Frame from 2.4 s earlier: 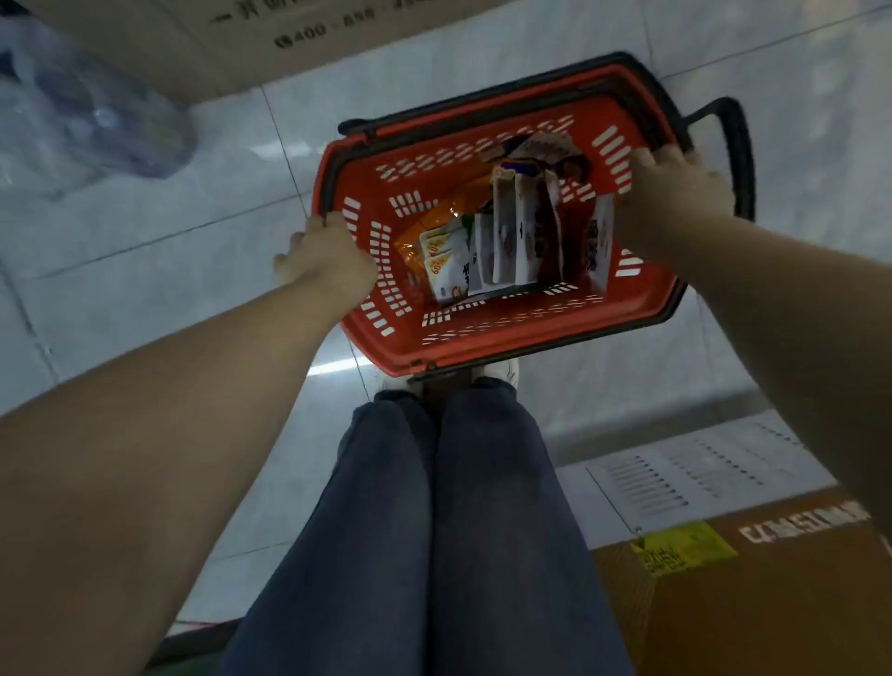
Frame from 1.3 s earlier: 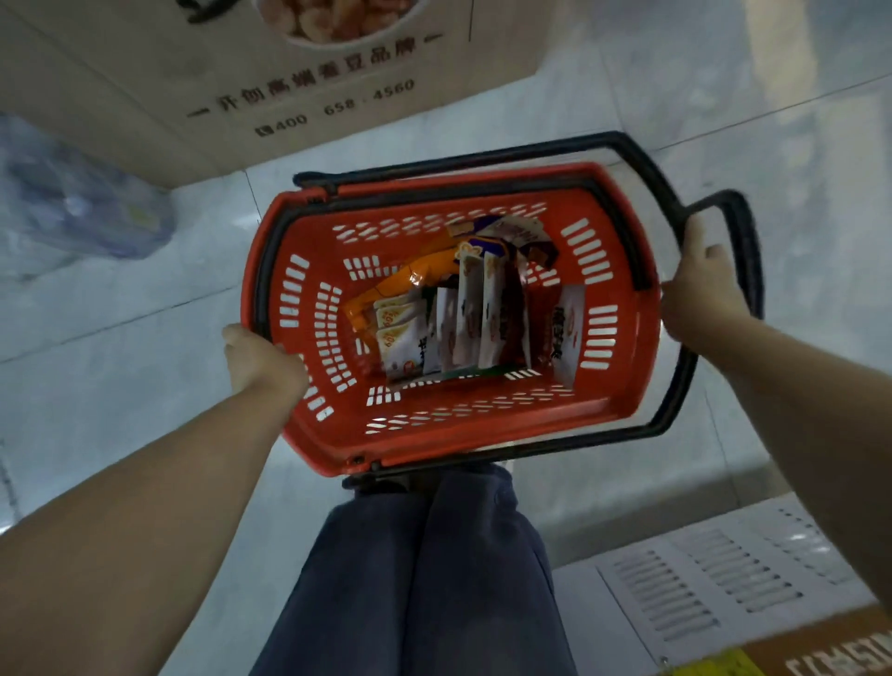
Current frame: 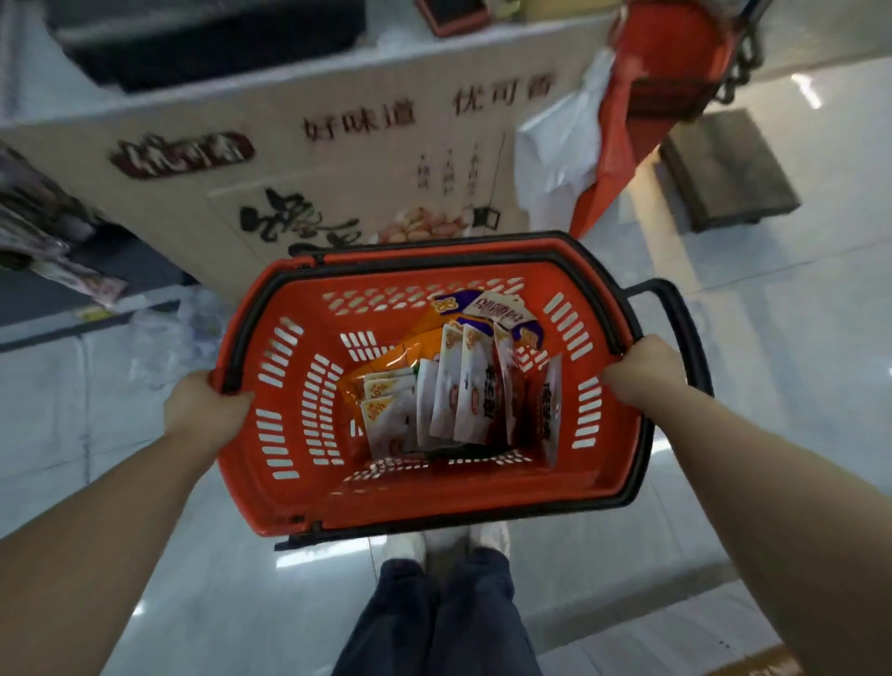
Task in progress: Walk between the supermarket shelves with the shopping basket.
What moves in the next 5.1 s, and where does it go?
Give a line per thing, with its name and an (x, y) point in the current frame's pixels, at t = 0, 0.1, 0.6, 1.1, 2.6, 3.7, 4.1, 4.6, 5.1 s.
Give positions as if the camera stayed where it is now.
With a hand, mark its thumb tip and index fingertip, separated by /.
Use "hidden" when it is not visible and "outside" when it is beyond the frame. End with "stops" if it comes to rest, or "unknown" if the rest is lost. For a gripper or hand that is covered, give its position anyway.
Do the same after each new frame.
red shopping basket: (432, 390) (413, 373) outside outside hidden hidden hidden hidden hidden
left hand: (267, 388)/(252, 389) (205, 378)/(192, 383) outside unknown
right hand: (603, 365)/(619, 359) (615, 341)/(628, 337) (383, 64)/(442, 66) unknown

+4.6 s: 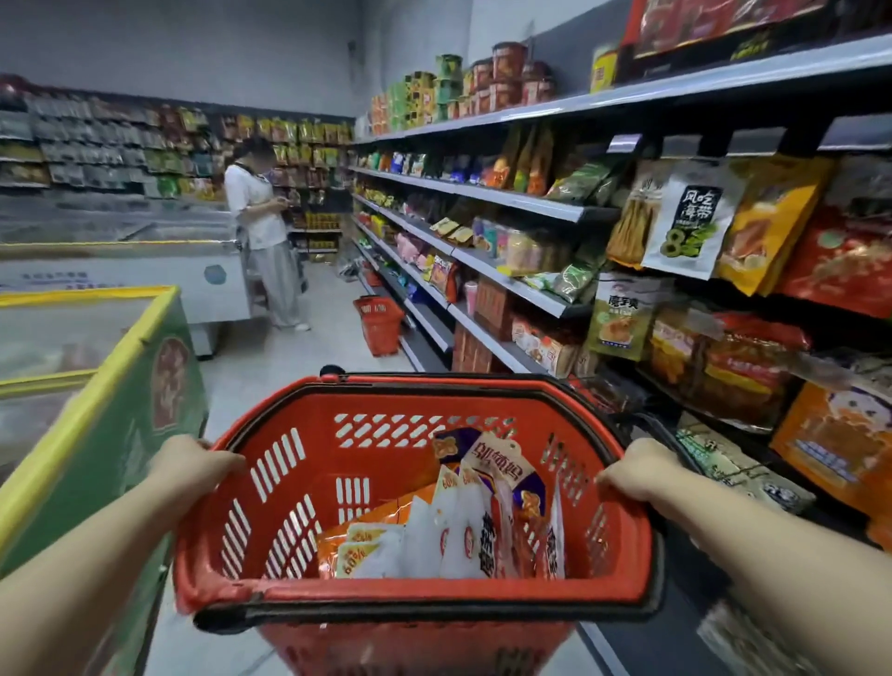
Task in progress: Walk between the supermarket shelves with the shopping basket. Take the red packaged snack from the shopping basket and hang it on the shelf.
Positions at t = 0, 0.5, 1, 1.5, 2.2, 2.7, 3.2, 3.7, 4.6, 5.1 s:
red shopping basket: (415, 516) (447, 427) (481, 467) (500, 547) (501, 591) (497, 586) (497, 586) (497, 586) hidden hidden
red and white konjac snack pouch: (555, 541) (555, 541) (555, 541) (555, 541) (555, 541) (533, 667) (524, 621) (530, 586) (625, 305) (670, 264)
left hand: (251, 465)/(231, 479) (375, 345)/(373, 345) (443, 397)/(441, 395) (476, 477)/(474, 474) (490, 533)/(496, 514) (515, 669)/(515, 675) (527, 596)/(518, 597) (522, 583)/(531, 576) (610, 301)/(619, 299) (654, 264)/(665, 257)
right hand: (590, 479)/(616, 480) (546, 460)/(565, 479) (556, 520)/(553, 526) (547, 612)/(548, 620) (554, 672)/outside (550, 659)/(549, 659) (547, 618)/(559, 617) (550, 587)/(554, 587) (617, 316)/(630, 315) (676, 258)/(683, 265)

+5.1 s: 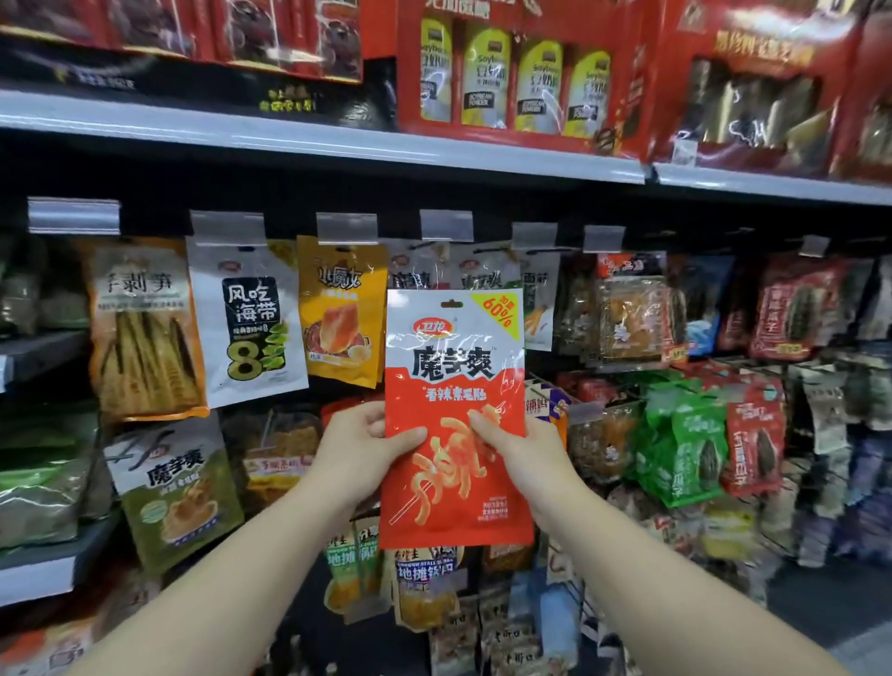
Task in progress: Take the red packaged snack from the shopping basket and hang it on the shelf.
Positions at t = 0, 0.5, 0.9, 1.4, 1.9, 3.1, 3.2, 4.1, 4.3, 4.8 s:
red and white konjac snack pouch: (454, 418) (476, 339) (452, 315) (452, 316) (456, 305) (424, 318) (423, 315) (430, 309) stops
left hand: (427, 427)/(423, 409) (458, 347)/(448, 339) (435, 323)/(421, 309) (439, 317)/(408, 274) (441, 318)/(411, 261) (418, 285)/(397, 254) (418, 284)/(399, 250) (404, 470)/(391, 470) (392, 577)/(379, 577) outside
right hand: (468, 409)/(468, 412) (484, 328)/(487, 331) (463, 304)/(461, 310) (466, 304)/(461, 313) (469, 240)/(470, 247) (450, 264)/(454, 269) (448, 262)/(458, 267) (449, 452)/(448, 437) (449, 553)/(446, 526) outside

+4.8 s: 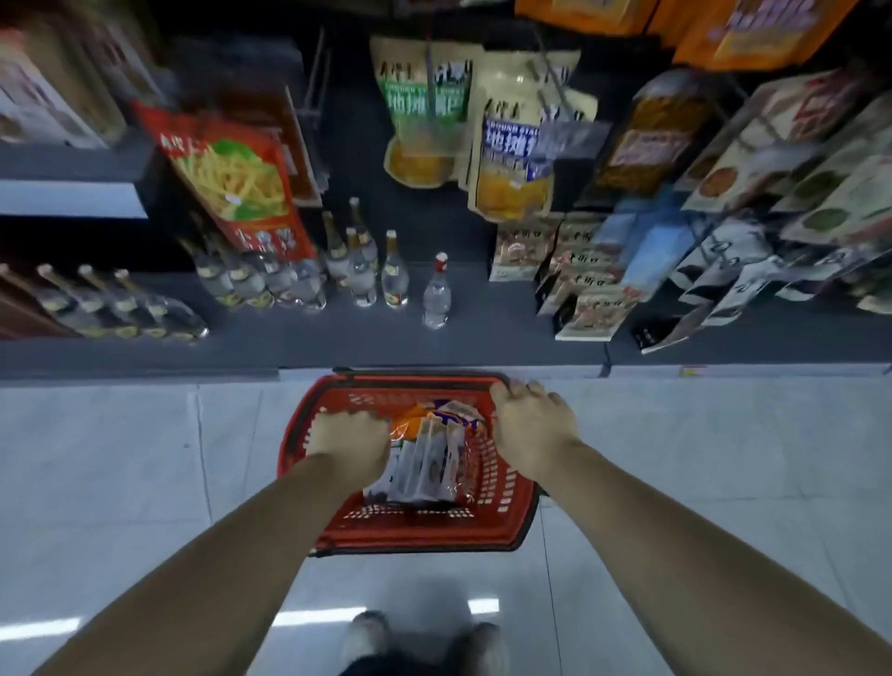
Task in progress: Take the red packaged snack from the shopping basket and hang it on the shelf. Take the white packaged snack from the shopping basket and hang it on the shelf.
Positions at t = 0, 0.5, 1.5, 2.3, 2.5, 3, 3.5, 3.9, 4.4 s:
red and white konjac snack pouch with green seal: (467, 463) (467, 463) (461, 419) hidden hidden hidden hidden hidden hidden
left hand: (381, 431)/(379, 424) (460, 478)/(438, 469) (416, 396)/(406, 414) unknown
right hand: (497, 419)/(500, 386) (474, 434)/(454, 415) (508, 400)/(525, 403) unknown

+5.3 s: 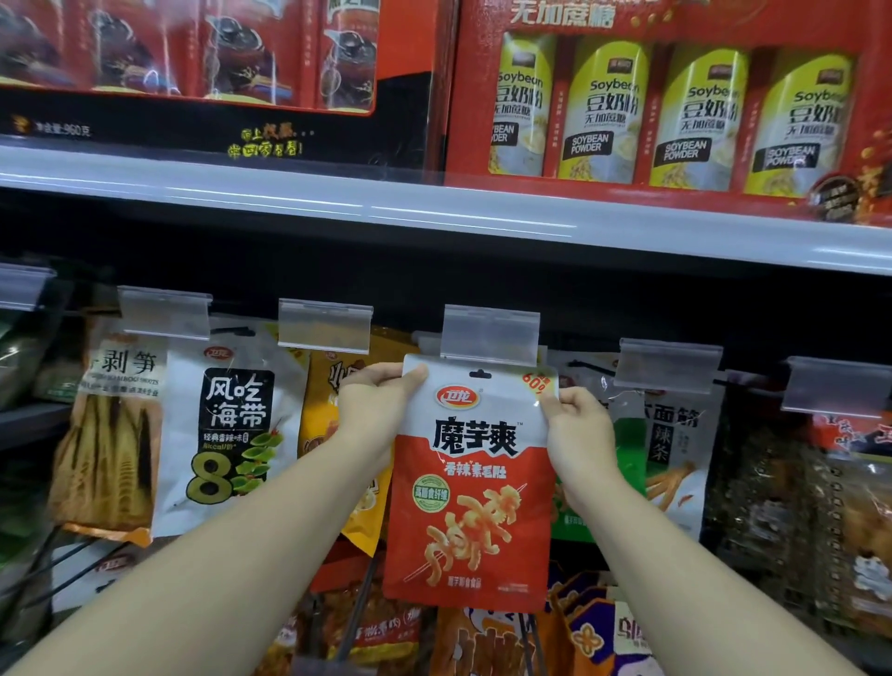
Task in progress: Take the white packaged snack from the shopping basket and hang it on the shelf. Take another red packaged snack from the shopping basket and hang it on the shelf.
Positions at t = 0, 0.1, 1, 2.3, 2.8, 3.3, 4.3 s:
red and white konjac snack pouch with green seal: (472, 481) (475, 485) (478, 458) (475, 420) stops
left hand: (423, 364)/(419, 369) (426, 367)/(423, 370) (421, 352)/(418, 355) outside outside outside outside
right hand: (547, 388)/(538, 407) (548, 388)/(539, 406) (541, 364)/(538, 385) outside outside outside outside

